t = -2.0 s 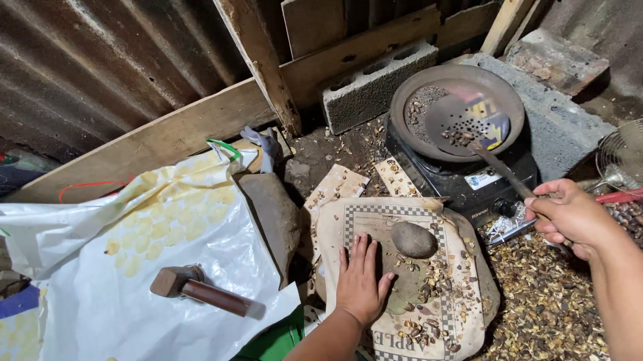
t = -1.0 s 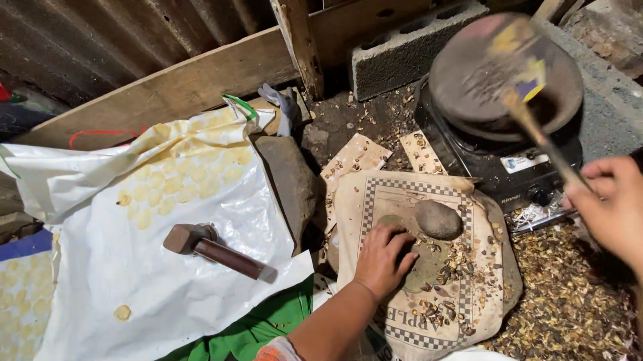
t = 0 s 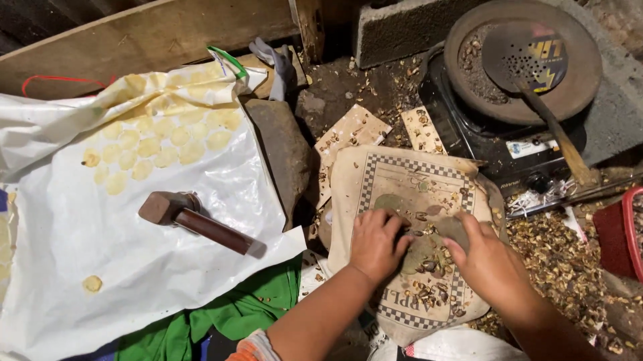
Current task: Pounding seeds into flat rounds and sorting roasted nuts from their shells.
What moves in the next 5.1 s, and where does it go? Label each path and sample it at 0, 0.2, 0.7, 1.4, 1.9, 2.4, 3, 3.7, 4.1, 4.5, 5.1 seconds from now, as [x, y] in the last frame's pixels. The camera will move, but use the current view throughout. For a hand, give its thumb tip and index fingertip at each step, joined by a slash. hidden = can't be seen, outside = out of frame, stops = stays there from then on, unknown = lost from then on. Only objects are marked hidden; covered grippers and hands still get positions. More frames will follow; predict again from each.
rounded grey pounding stone: [451, 231] [417, 235] [423, 233] [429, 220] [417, 215] [411, 210] [406, 211] [393, 210] [396, 201] [418, 222] [405, 215]
left hand: [408, 238]/[404, 225] [400, 231]/[401, 217] [397, 225]/[401, 214] [392, 225]/[390, 212] [397, 242]/[381, 211] [384, 230]/[382, 219] [379, 227]/[381, 212] [369, 231]/[365, 207] [378, 246]/[380, 233] [388, 227]/[387, 218] [377, 221]/[372, 217]
right hand: [447, 240]/[461, 212] [413, 259]/[412, 229] [421, 245]/[435, 222] [425, 228]/[437, 203] [414, 226]/[424, 197] [408, 217]/[413, 193] [404, 223]/[409, 193] [398, 228]/[395, 199] [395, 210]/[396, 185] [416, 236]/[420, 207] [399, 222]/[412, 199]

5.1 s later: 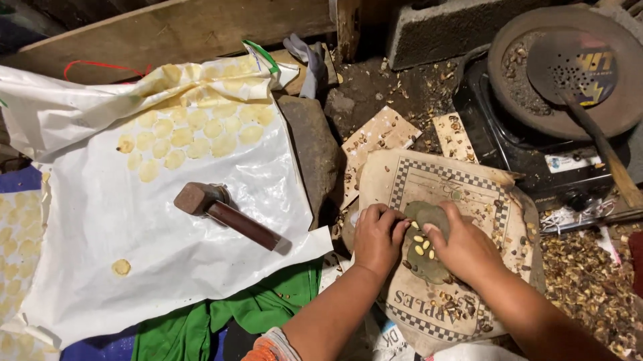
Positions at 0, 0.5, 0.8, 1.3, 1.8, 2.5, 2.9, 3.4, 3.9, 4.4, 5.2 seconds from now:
rounded grey pounding stone: [433, 220] [399, 217] [414, 216] [462, 217] [458, 215] [440, 205] [438, 215] [472, 206] [489, 221] stops
left hand: [407, 224]/[402, 219] [384, 223]/[383, 209] [398, 231]/[391, 218] [416, 263]/[413, 255] [424, 280]/[422, 264] [428, 272]/[398, 207] [423, 274]/[405, 209] [421, 272]/[399, 211] [409, 262]/[413, 250] [422, 235]/[421, 222] [407, 225]/[424, 229]
right hand: [428, 226]/[443, 204] [402, 233]/[405, 203] [410, 225]/[422, 199] [456, 226]/[474, 201] [454, 223]/[471, 199] [437, 218]/[448, 188] [434, 220]/[448, 201] [469, 230]/[470, 194] [444, 257]/[443, 244] [458, 244]/[449, 239] [437, 244]/[429, 232]

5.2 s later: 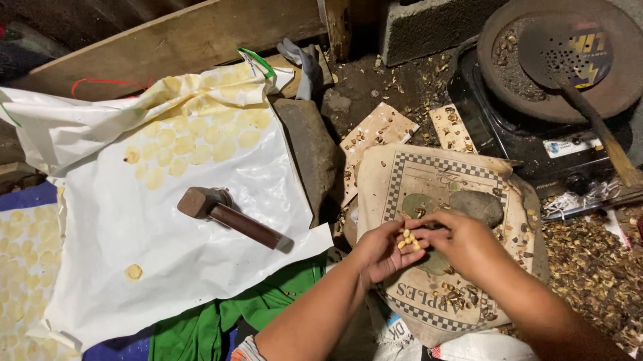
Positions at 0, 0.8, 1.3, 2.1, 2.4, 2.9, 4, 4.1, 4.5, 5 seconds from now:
short heavy hammer: [220, 213] [220, 213] [226, 211] [185, 127] [213, 170] [211, 179] [143, 140] [175, 169] [161, 161] [175, 173]
handful of pale shelled seeds: [408, 241] [289, 157] [243, 167] [187, 178] hidden hidden hidden hidden hidden hidden
left hand: [401, 221]/[418, 224] [283, 133]/[293, 147] [177, 189]/[180, 184] [186, 182]/[183, 181] [166, 192]/[161, 184] [175, 198]/[170, 188] [166, 204]/[162, 197] [161, 208]/[154, 201] [160, 207]/[144, 192] [153, 199]/[147, 197]
right hand: [428, 237]/[421, 225] [378, 195]/[371, 169] [214, 227]/[233, 204] [170, 157]/[191, 163] [204, 183]/[223, 172] [206, 193]/[222, 177] [130, 169]/[145, 160] [167, 188]/[181, 174] [149, 178]/[173, 178] [166, 189]/[189, 177]

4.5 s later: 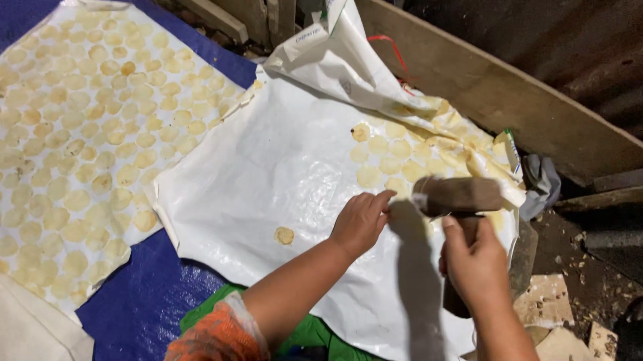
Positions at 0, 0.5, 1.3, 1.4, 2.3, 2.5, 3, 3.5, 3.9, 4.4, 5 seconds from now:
short heavy hammer: [459, 211] [425, 208] [416, 200] [423, 213] [413, 199] [481, 179] [406, 182] [385, 194] [450, 150] [387, 179] [376, 181]
handful of pale shelled seeds: hidden hidden [357, 199] [361, 204] hidden hidden hidden [344, 192] [352, 192] hidden hidden
left hand: [386, 220]/[393, 199] [377, 201]/[376, 196] [360, 206]/[360, 200] [361, 205]/[361, 198] [357, 206]/[357, 200] [365, 203]/[371, 205] [340, 217]/[341, 206] [344, 196]/[344, 189] [354, 194]/[345, 191] [333, 190]/[335, 174] [316, 196]/[322, 172]
right hand: [447, 220]/[455, 234] [416, 219]/[435, 224] [407, 221]/[426, 224] [409, 227]/[429, 230] [406, 213]/[413, 223] [450, 195]/[459, 203] [395, 195]/[416, 207] [380, 209]/[402, 206] [420, 174]/[424, 172] [384, 189]/[395, 203] [366, 191]/[383, 201]

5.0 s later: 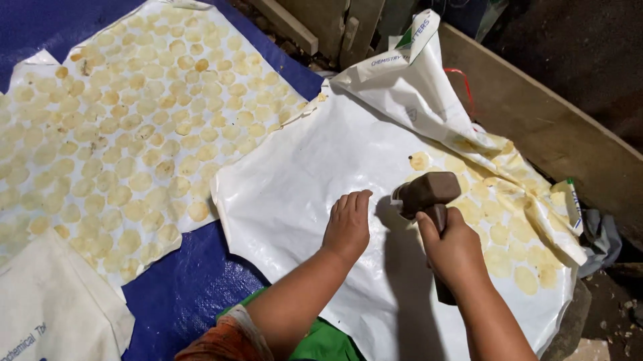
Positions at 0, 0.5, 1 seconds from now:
short heavy hammer: [431, 206] [416, 204] [460, 316]
right hand: [416, 213]/[430, 224] [404, 215]/[425, 220] [448, 324]/[471, 321]

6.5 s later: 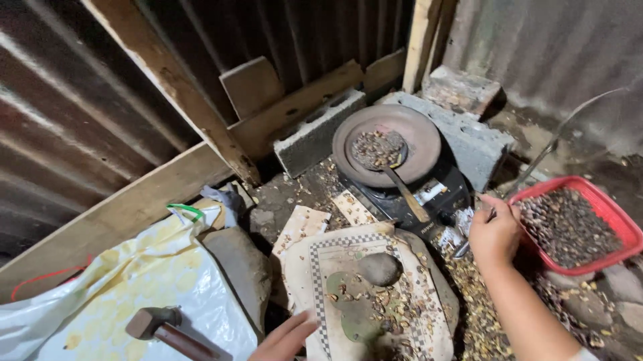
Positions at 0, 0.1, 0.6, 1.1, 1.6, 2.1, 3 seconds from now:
perforated metal spatula with wooden handle: [390, 168] [390, 168] [388, 171] [405, 159] [409, 162] [434, 140] [579, 230]
wire mesh skimmer: [537, 160] [504, 162] [337, 170] [316, 166] [372, 186] [375, 184] [381, 176]
right hand: [483, 210]/[480, 198] [468, 205]/[463, 190] [406, 186]/[419, 178] [434, 208]/[428, 198] [438, 205]/[433, 198] [462, 217]/[469, 192] [374, 339]/[365, 313]

